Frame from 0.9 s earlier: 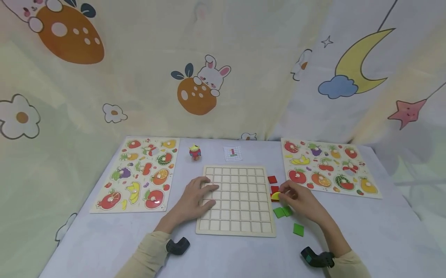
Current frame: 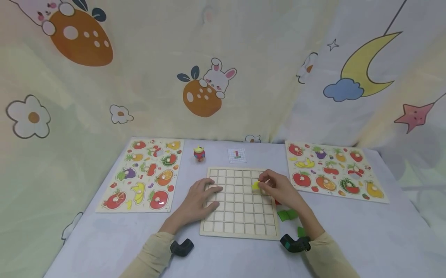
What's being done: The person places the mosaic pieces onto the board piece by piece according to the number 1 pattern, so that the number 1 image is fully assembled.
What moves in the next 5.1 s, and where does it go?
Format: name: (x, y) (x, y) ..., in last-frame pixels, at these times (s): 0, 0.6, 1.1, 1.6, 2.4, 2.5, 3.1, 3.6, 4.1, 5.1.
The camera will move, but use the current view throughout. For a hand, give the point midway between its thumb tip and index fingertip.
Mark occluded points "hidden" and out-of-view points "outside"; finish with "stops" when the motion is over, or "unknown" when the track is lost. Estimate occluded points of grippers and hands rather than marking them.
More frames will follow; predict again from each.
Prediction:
yellow square mosaic tile: (256, 186) (242, 182) (234, 180) stops
red square mosaic tile: (277, 181) (277, 181) (277, 181) (277, 181) (276, 182) (276, 182) (276, 182) (273, 178) (257, 178) (240, 181)
right hand: (260, 184) (246, 179) (237, 177) (233, 179) (263, 176) (270, 176) (277, 184) (273, 181) (257, 180) (240, 182)

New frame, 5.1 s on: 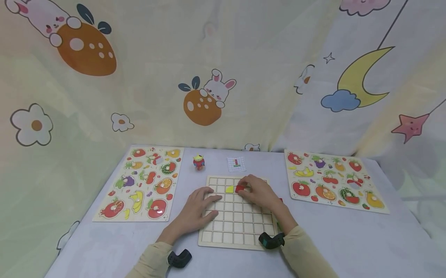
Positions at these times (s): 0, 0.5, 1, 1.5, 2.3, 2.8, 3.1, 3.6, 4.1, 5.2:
red square mosaic tile: (280, 200) (280, 200) (280, 200) (280, 200) (281, 201) (278, 197) (269, 197) (255, 196) (241, 196) (238, 198)
right hand: (239, 190) (238, 190) (254, 191) (275, 199) (282, 203) (277, 200) (271, 197) (257, 195) (244, 195) (251, 193)

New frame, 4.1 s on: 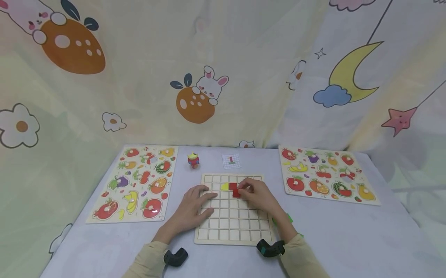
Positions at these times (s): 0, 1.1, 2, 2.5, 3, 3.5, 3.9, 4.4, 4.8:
red square mosaic tile: hidden hidden (273, 207) (276, 205) (271, 198) (252, 198) (238, 201) (233, 204) (233, 204)
right hand: (240, 192) (247, 190) (274, 206) (276, 207) (270, 199) (253, 198) (241, 200) (235, 203) (235, 204)

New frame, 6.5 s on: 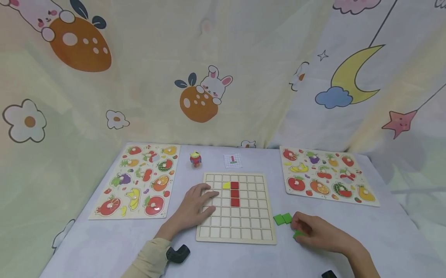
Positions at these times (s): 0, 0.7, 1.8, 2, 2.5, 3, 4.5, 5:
green square mosaic tile: (298, 235) (277, 216) (240, 208) (235, 207) (227, 210) stops
green square mosaic tile: (287, 219) (287, 219) (287, 219) (287, 219) (287, 219) (287, 219) (283, 208) (264, 205)
right hand: (297, 237) (277, 218) (241, 207) (235, 207) (228, 210) (229, 210) (288, 208) (267, 204)

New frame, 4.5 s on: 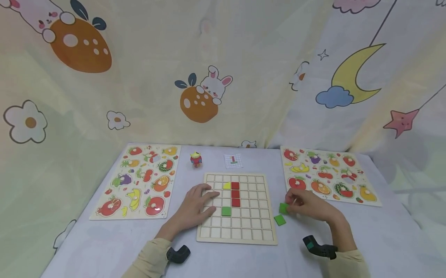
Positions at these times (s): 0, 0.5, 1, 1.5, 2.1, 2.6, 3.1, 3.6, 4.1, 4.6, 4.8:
green square mosaic tile: (284, 208) (264, 205) (250, 207) (241, 211) (236, 212) stops
green square mosaic tile: (280, 220) (280, 220) (280, 220) (280, 220) (280, 220) (280, 220) (280, 220) (280, 220) (280, 216) (279, 212) (278, 208)
right hand: (289, 209) (268, 204) (253, 207) (245, 210) (239, 212) (240, 212) (259, 207) (279, 218) (279, 218) (277, 214) (278, 207)

